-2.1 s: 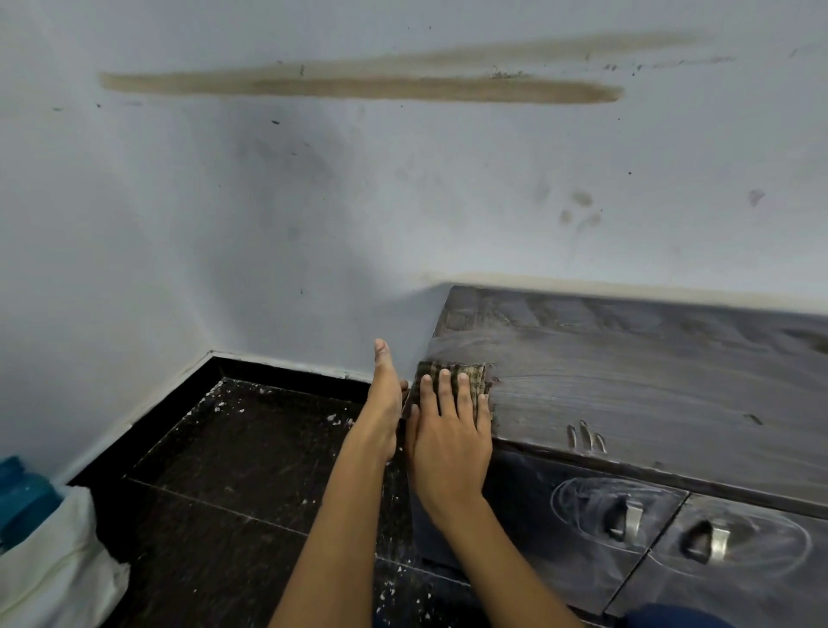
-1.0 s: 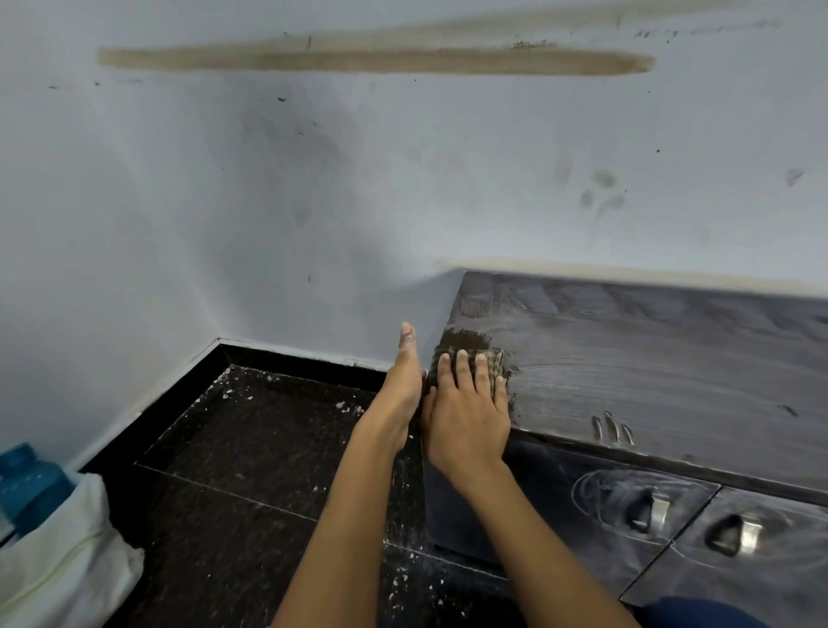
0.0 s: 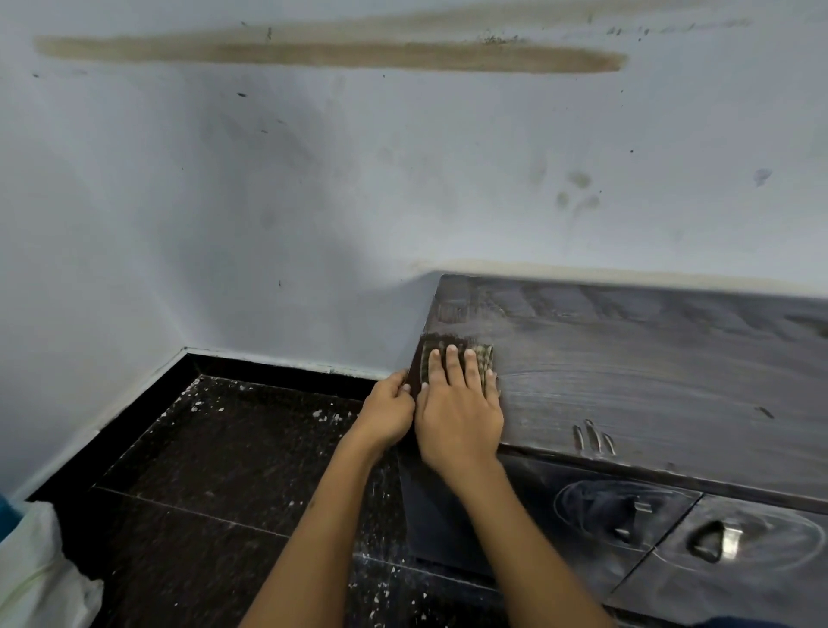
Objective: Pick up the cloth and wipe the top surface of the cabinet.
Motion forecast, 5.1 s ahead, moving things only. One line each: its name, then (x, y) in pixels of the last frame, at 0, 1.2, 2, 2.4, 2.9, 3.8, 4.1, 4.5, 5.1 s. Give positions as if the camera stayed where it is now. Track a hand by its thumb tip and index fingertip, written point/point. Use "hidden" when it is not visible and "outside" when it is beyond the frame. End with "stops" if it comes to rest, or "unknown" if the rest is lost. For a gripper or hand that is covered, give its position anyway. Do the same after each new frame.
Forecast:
green checked cloth: (458, 370) (462, 388) (463, 353) (462, 366) (459, 352) (455, 332) (445, 349) (445, 390) (469, 381)
left hand: (407, 386)/(418, 371) (417, 360)/(433, 373) (416, 379)/(416, 352) (405, 379)/(419, 351) (398, 380)/(424, 346) (391, 354)/(399, 325) (391, 346)/(395, 325) (396, 343)/(397, 324) (420, 363)/(420, 338)
right hand: (427, 375)/(441, 339) (427, 402)/(434, 373) (431, 361)/(446, 326) (431, 378)/(441, 344) (429, 363)/(431, 332) (426, 339)/(439, 305) (413, 361)/(425, 320) (394, 439)/(405, 397) (439, 403)/(435, 384)

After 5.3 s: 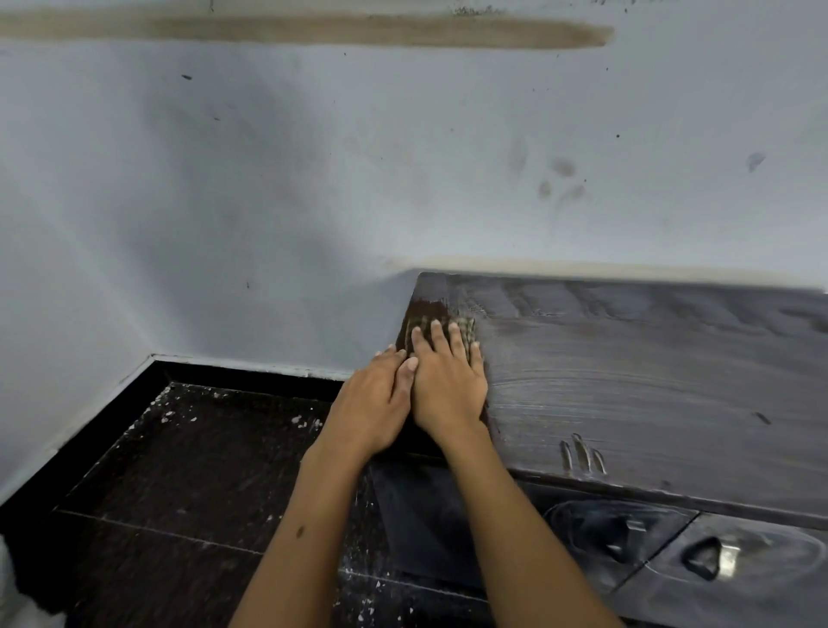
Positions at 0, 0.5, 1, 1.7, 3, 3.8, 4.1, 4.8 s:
green checked cloth: (442, 342) (441, 324) (440, 325) (437, 285) (462, 283) (481, 288) (484, 331) (497, 383)
left hand: (411, 359)/(404, 343) (428, 355)/(418, 341) (428, 344)/(418, 335) (432, 339)/(412, 325) (438, 370)/(423, 334) (445, 379)/(428, 332) (443, 372)/(424, 334) (443, 378)/(425, 340)
right hand: (412, 351)/(420, 314) (412, 336)/(419, 307) (409, 345)/(421, 310) (419, 300)/(422, 276) (443, 299)/(450, 271) (457, 300)/(468, 276) (459, 346)/(469, 311) (473, 402)/(476, 358)

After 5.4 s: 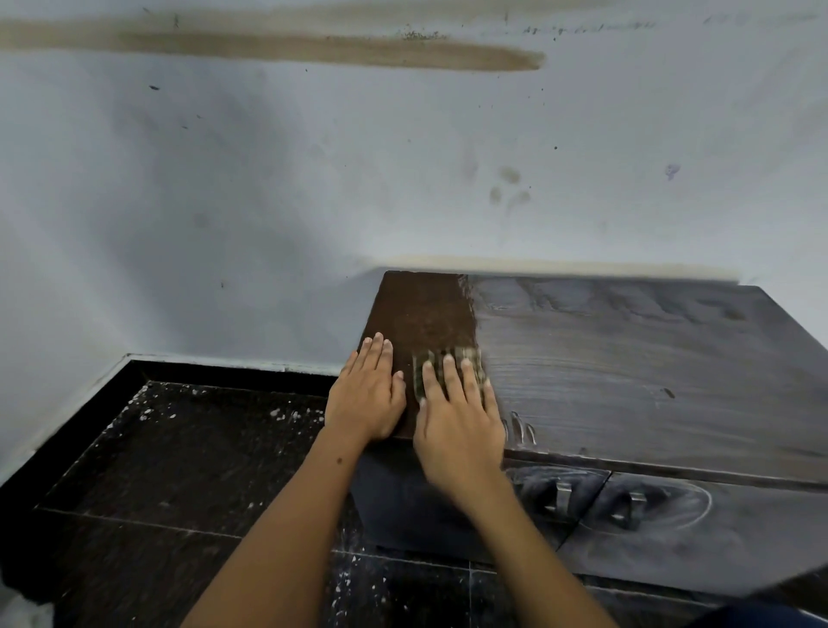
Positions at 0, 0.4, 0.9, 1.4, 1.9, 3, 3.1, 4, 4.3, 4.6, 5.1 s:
green checked cloth: (449, 375) (455, 395) (459, 386) (465, 378) (478, 386) (509, 345) (519, 367) (498, 334) (515, 385) (495, 332) (497, 327)
left hand: (398, 365)/(386, 334) (396, 349)/(384, 329) (405, 344)/(399, 331) (417, 359)/(402, 333) (426, 360)/(410, 331) (451, 363)/(437, 330) (450, 362)/(437, 330) (450, 361)/(437, 327) (450, 361)/(435, 327) (450, 360)/(434, 327) (453, 353)/(437, 321)
right hand: (424, 392)/(429, 357) (429, 429)/(430, 402) (430, 418)/(431, 389) (443, 403)/(443, 372) (455, 407)/(457, 366) (484, 362)/(490, 330) (495, 387)/(499, 349) (472, 351)/(481, 316) (487, 414)/(489, 374) (470, 350)/(473, 318) (476, 337)/(478, 307)

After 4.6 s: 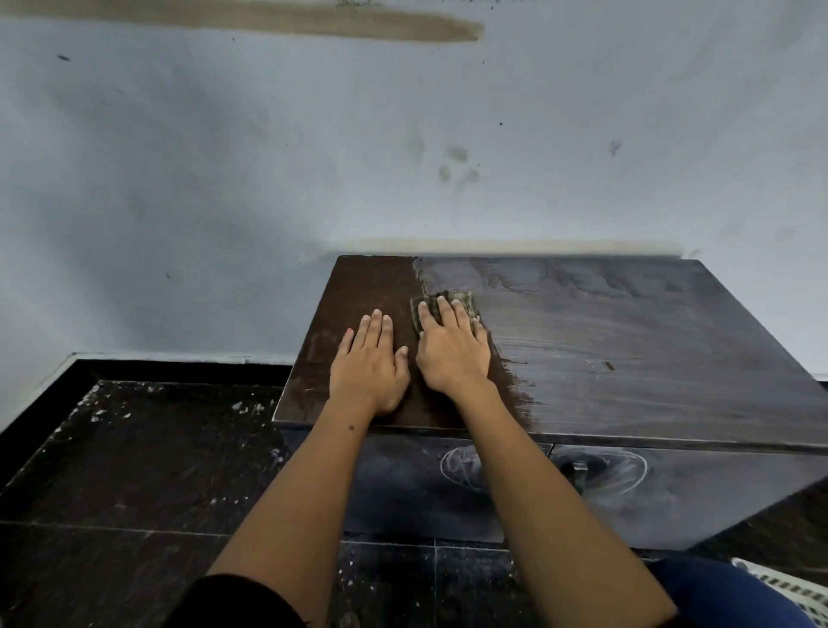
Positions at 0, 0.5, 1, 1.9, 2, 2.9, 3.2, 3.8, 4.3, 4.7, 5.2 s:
green checked cloth: (445, 313) (448, 308) (455, 337) (443, 262) (427, 257) (445, 257) (477, 261) (476, 294) (501, 372) (498, 334) (505, 318)
left hand: (400, 343)/(385, 310) (403, 336)/(388, 304) (403, 334)/(387, 303) (405, 332)/(390, 300) (407, 332)/(390, 300) (404, 333)/(388, 301) (404, 333)/(389, 300) (403, 334)/(387, 302) (411, 330)/(395, 299) (462, 350)/(445, 317) (463, 351)/(447, 318)
right hand: (420, 332)/(424, 300) (426, 319)/(428, 289) (434, 352)/(435, 318) (426, 276)/(431, 249) (403, 270)/(409, 241) (436, 271)/(433, 244) (460, 279)/(461, 249) (458, 309)/(460, 279) (485, 392)/(477, 358) (479, 352)/(478, 321) (488, 336)/(485, 308)

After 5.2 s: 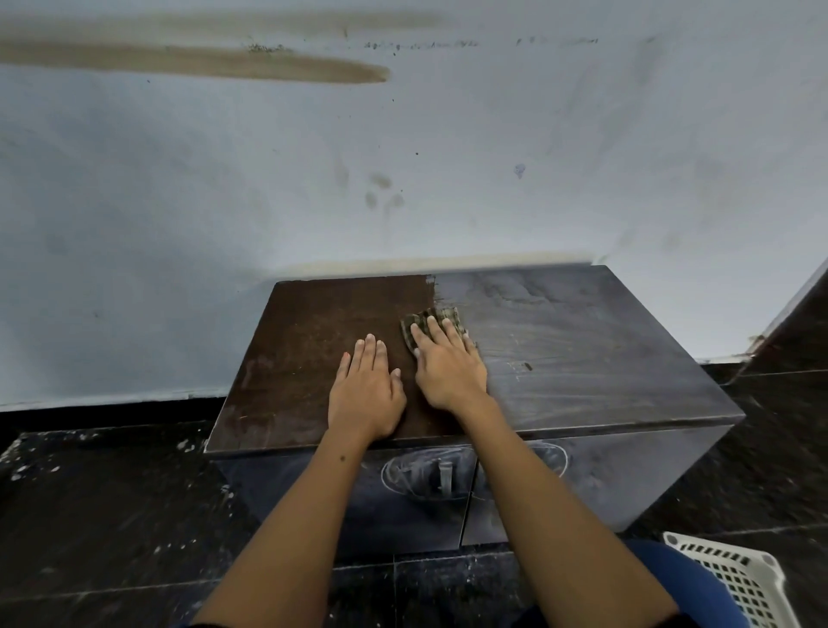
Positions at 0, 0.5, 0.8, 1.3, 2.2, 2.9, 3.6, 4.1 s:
green checked cloth: (433, 330) (438, 346) (454, 391) (457, 386) (482, 365) (459, 314) (450, 289) (458, 299)
left hand: (394, 365)/(379, 335) (394, 365)/(379, 334) (395, 365)/(378, 333) (415, 346)/(398, 317) (421, 357)/(406, 328) stops
right hand: (418, 349)/(415, 322) (422, 362)/(417, 333) (440, 423)/(427, 399) (437, 425)/(426, 393) (468, 380)/(464, 346) (447, 329)/(443, 304) (439, 302)/(436, 282) (444, 310)/(442, 287)

